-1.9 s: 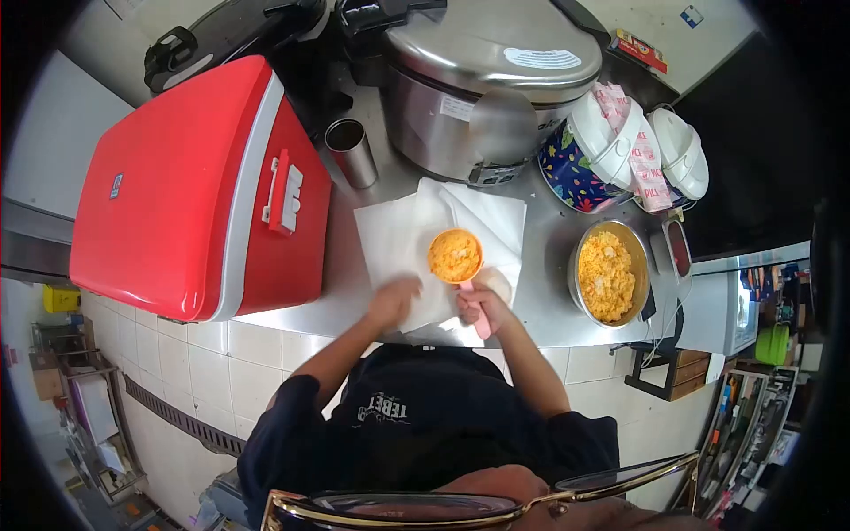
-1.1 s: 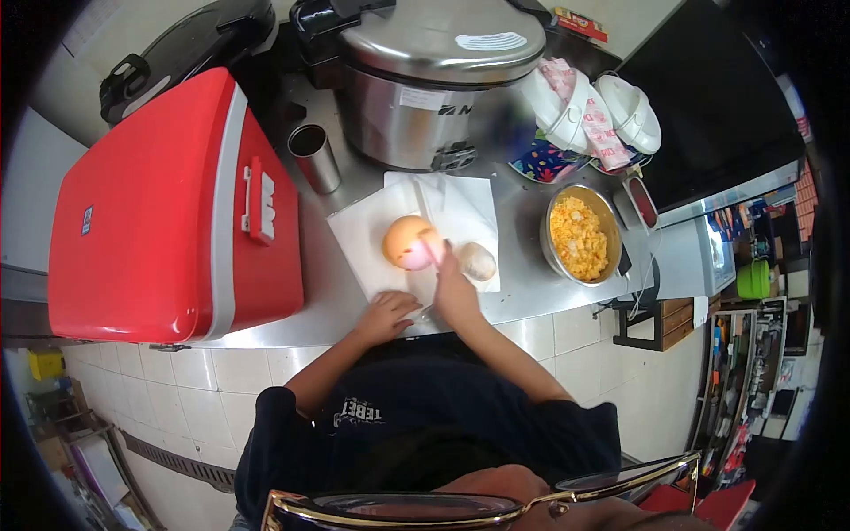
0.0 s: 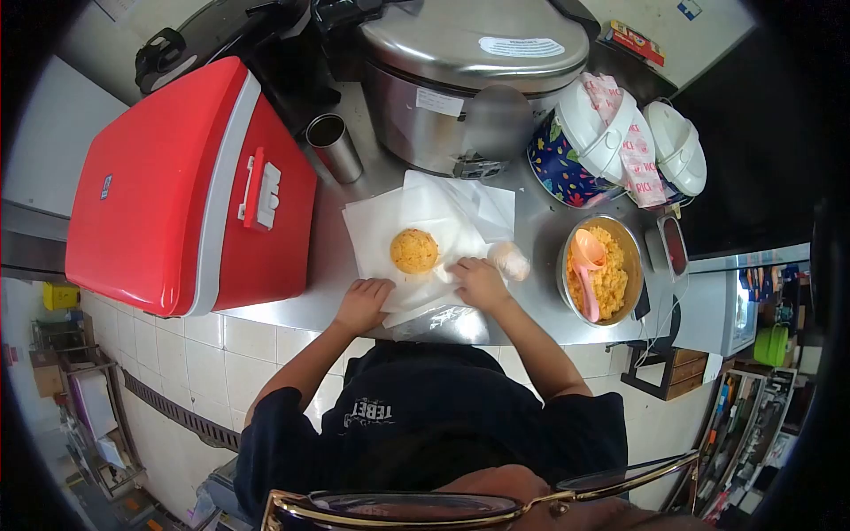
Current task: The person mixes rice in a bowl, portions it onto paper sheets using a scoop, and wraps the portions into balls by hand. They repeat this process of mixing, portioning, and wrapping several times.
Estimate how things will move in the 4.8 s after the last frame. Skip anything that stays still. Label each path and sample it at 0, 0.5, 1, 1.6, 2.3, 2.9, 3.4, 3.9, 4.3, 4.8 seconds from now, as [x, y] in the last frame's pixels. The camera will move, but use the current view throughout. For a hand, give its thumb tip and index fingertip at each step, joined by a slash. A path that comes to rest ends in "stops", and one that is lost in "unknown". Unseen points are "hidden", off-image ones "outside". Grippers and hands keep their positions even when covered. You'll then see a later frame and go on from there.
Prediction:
white paper wrapper for a rice portion: [416, 255] [414, 251] [417, 242] [422, 243] [414, 259] [415, 252] [415, 259] [446, 234] [472, 262] [497, 295]
left hand: [385, 298]/[388, 290] [368, 251]/[366, 250] [409, 280]/[419, 259] [411, 242]/[407, 196] [384, 281]/[389, 268] [388, 253]/[387, 241] [394, 267]/[395, 258] [439, 240]/[420, 210] [453, 254]/[455, 238] [455, 285]/[456, 250]
right hand: [456, 283]/[452, 270] [457, 250]/[461, 245] [435, 207]/[432, 191] [433, 203]/[432, 196] [451, 271]/[441, 261] [441, 238]/[440, 226] [429, 258]/[434, 251] [439, 229]/[459, 212] [463, 249]/[482, 240] [490, 278]/[513, 283]

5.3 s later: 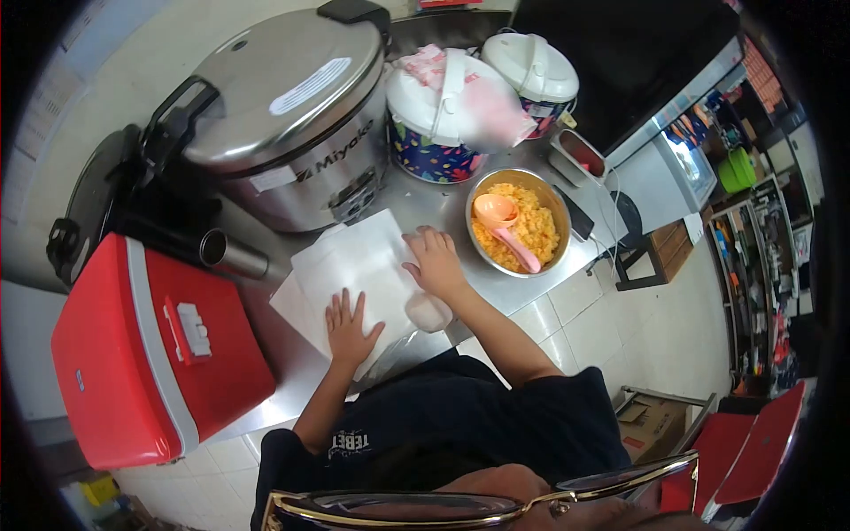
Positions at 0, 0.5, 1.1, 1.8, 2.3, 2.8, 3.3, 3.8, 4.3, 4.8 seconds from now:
pink and orange scoop: [499, 219] [500, 221] [504, 211] [492, 241] [494, 221] [494, 222] [453, 231] [383, 272] [372, 291] [501, 202]
left hand: [381, 321]/[361, 290] [467, 226]/[458, 201] [475, 198]/[473, 186] [455, 196]/[470, 188] [454, 200]/[472, 191] [465, 201]/[475, 188] [389, 336]/[390, 316] [385, 367]/[391, 343] [385, 364]/[389, 343] [370, 354]/[368, 335]
right hand: [407, 261]/[407, 235] [531, 237]/[539, 220] [527, 227]/[521, 203] [518, 261]/[512, 226] [515, 245]/[515, 207] [520, 245]/[516, 219] [482, 270]/[464, 253] [398, 305]/[389, 294] [393, 314]/[391, 293] [508, 244]/[526, 216]

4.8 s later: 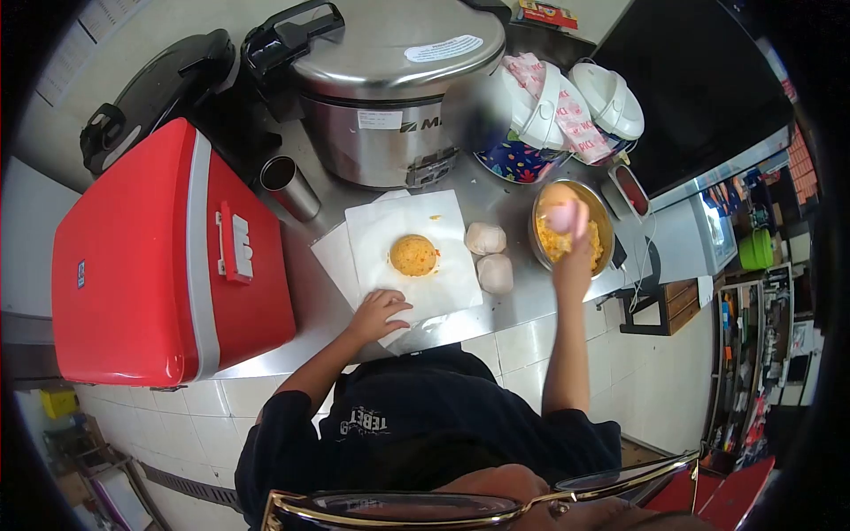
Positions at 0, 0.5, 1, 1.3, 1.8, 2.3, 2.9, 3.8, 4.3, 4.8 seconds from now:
pink and orange scoop: [562, 211] [556, 232] stops
paper-wrapped rice ball: [485, 239] [483, 231] [502, 222] stops
left hand: [406, 322]/[410, 303] [405, 310]/[407, 302] [405, 297]/[401, 292] [409, 309]/[408, 296] [409, 295]/[407, 286] [398, 295]/[396, 289] [370, 265]/[362, 257] [413, 256]/[409, 226] [393, 277]/[397, 265] [389, 294]/[390, 281]
right hand: [565, 249]/[586, 227] [475, 237]/[474, 213] [448, 289]/[450, 273] [453, 291]/[457, 271] [455, 288]/[452, 277] [462, 278]/[451, 266] [457, 256]/[461, 245] [438, 223]/[434, 212] [445, 282]/[442, 276] [450, 282]/[441, 273]

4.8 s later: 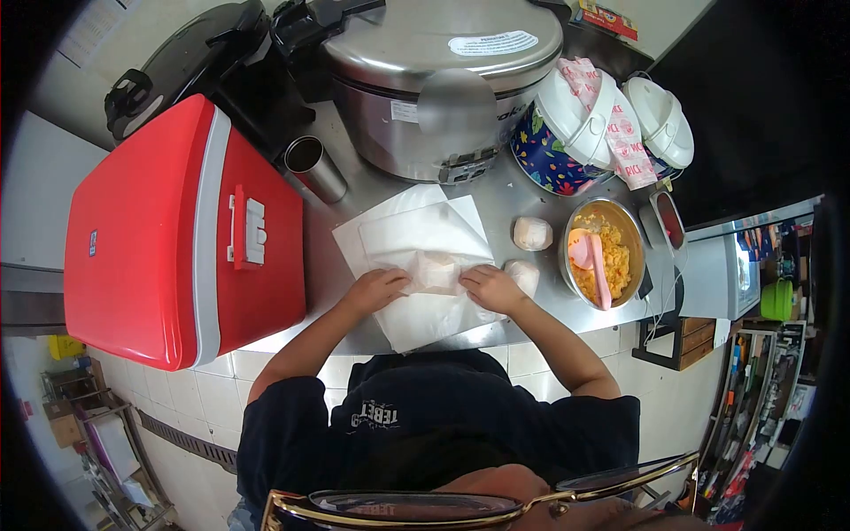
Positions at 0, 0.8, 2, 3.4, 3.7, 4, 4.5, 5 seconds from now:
white paper wrapper for a rice portion: [434, 272] [435, 263] [477, 265] hidden [514, 305] stops
left hand: [405, 292]/[408, 279] [411, 267]/[412, 261] [450, 280]/[422, 207] [502, 333]/[519, 312] [556, 259]/[561, 234] [580, 216]/[580, 209] [577, 217]/[579, 212] [559, 211]/[570, 207]
right hand: [469, 289]/[462, 277] [459, 263]/[463, 260] [443, 263]/[486, 233] [595, 273]/[611, 262] [622, 261]/[624, 233] [611, 276]/[621, 247] [607, 279]/[612, 254] [609, 273]/[609, 246]

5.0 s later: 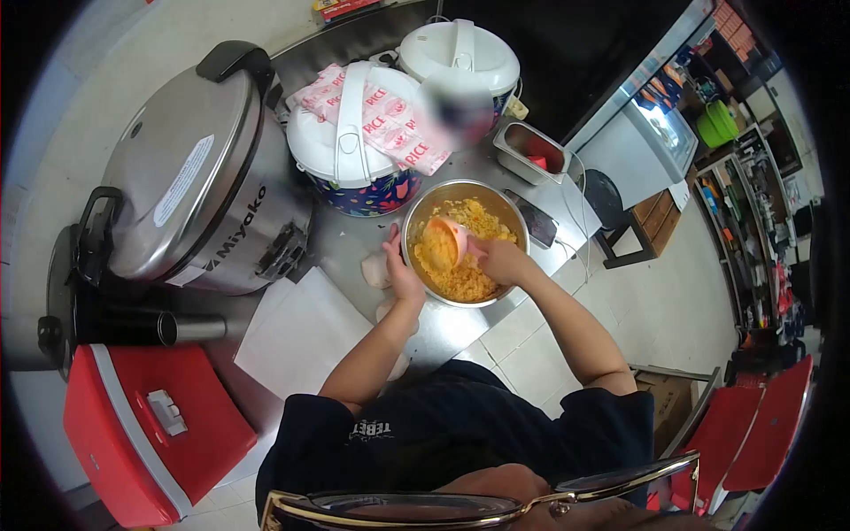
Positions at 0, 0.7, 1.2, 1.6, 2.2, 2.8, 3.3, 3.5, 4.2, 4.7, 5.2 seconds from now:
pink and orange scoop: [446, 243] [445, 250] [371, 303] [338, 328] [331, 339] [456, 234] stops
white paper wrapper for a rice portion: [305, 335] [305, 335] [305, 335] [305, 335] [305, 335] [318, 346] [311, 354] [317, 357] [314, 345] stops
left hand: [380, 241]/[399, 221] [384, 241]/[406, 222] [348, 402]/[347, 386] [345, 418]/[349, 399] [345, 419]/[348, 402] [328, 400]/[325, 395] [308, 403]/[303, 396] [303, 417]/[299, 408] [330, 391]/[319, 369] [302, 365]/[301, 355] [283, 350]/[269, 322]
right hand: [476, 261]/[463, 232] [478, 275]/[465, 250] [395, 355]/[371, 339] [345, 360]/[342, 353] [348, 365]/[345, 350] [401, 305]/[392, 284] [350, 396]/[332, 376] [366, 375]/[354, 372] [305, 320]/[296, 301] [295, 329]/[285, 310] [309, 316]/[307, 308]

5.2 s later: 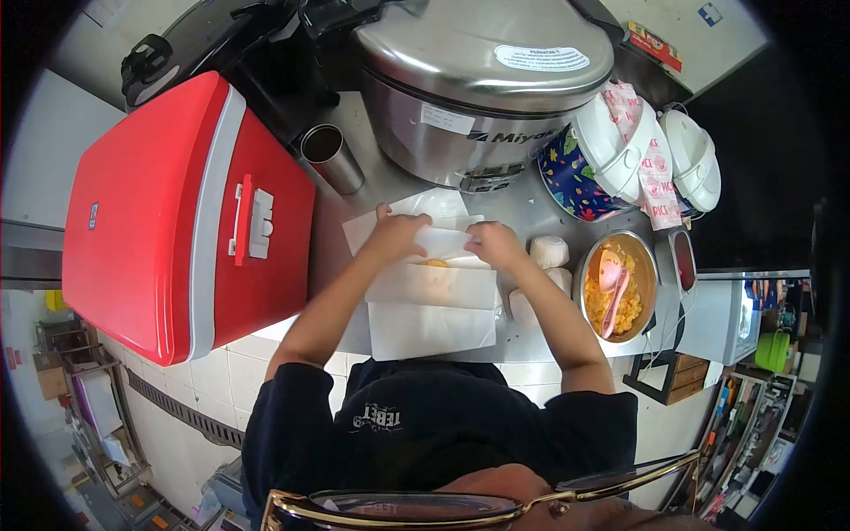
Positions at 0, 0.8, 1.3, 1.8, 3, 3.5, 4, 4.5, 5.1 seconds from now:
white paper wrapper for a rice portion: [433, 264] [432, 286] [433, 279] [431, 291] [472, 289] hidden hidden hidden hidden
left hand: [421, 254]/[427, 220] [397, 300]/[407, 287] [408, 274]/[407, 260] [408, 301]/[411, 291] [454, 288]/[455, 252] [527, 401]/[549, 393] [608, 463]/[597, 469] outside outside
right hand: [468, 244]/[471, 236] [467, 299]/[460, 290] [460, 264]/[464, 255] [454, 293]/[455, 289] [479, 280]/[506, 270] [509, 266]/[528, 248] [470, 279]/[477, 270] [458, 292]/[453, 284] [429, 309]/[426, 300]

